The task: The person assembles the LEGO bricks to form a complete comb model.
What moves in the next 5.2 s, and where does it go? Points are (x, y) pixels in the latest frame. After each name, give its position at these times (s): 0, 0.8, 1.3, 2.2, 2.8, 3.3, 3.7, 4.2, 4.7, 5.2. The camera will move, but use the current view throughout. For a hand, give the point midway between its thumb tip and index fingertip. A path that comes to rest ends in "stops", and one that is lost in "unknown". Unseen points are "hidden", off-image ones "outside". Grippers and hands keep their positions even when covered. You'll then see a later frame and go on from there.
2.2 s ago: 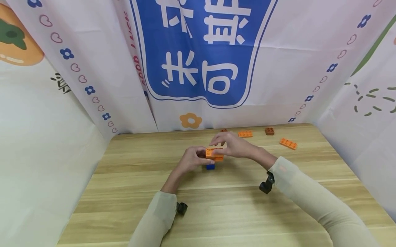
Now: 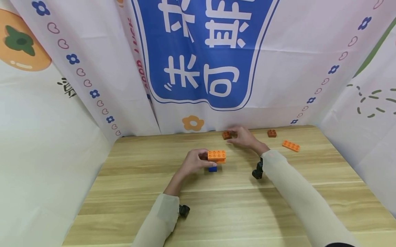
small brown square brick: (226, 136) (226, 136) (225, 139) (228, 141) (226, 140) (221, 142) (217, 145) (214, 149) stops
right hand: (222, 136) (220, 137) (219, 139) (222, 141) (220, 140) (216, 142) (212, 146) (209, 150) (207, 152) (206, 152)

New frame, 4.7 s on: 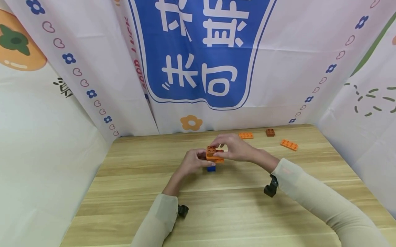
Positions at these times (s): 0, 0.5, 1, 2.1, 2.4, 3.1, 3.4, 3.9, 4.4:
right hand: (206, 152) (204, 152) (205, 153) (204, 152) (204, 152) (219, 139) (225, 137) (233, 137) (238, 137)

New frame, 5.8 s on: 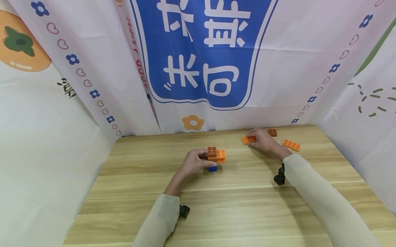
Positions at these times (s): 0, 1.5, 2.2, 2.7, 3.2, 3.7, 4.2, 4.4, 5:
flat orange 2x4 plate: (249, 140) (250, 146) (246, 147) (243, 148) (236, 148) (227, 147) (221, 147) (219, 148) (216, 148)
right hand: (241, 140) (242, 147) (237, 149) (233, 150) (227, 150) (219, 150) (212, 151) (210, 151) (207, 151)

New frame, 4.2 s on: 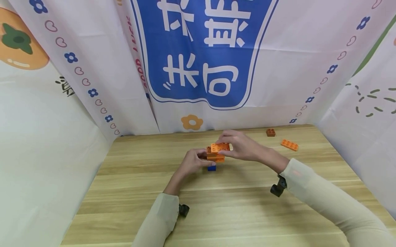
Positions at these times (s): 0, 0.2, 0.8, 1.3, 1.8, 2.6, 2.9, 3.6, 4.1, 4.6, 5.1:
right hand: (212, 150) (210, 150) (206, 150) (205, 150) (205, 150) (205, 150) (205, 150) (209, 143) (223, 138) (236, 139) (248, 136)

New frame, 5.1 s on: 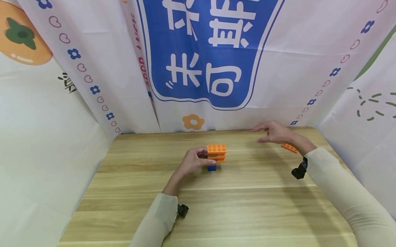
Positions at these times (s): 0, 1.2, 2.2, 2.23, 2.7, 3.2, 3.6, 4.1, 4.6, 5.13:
small brown square brick: hidden (271, 134) (269, 137) (269, 137) (269, 139) (269, 141) (268, 142) (266, 140) (262, 139) (256, 139)
right hand: (249, 137) (264, 135) (263, 138) (263, 138) (262, 140) (262, 142) (261, 142) (258, 141) (254, 140) (248, 141)

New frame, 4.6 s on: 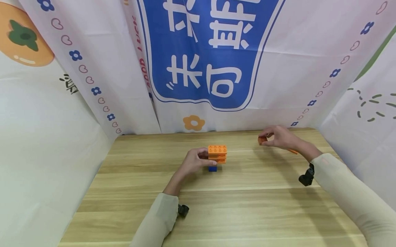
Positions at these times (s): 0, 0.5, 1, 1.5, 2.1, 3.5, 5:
small brown square brick: (262, 140) (256, 140) (250, 141) (243, 142) (233, 143) (215, 144) (214, 146)
right hand: (254, 141) (248, 142) (242, 143) (235, 144) (225, 146) (207, 146) (206, 146)

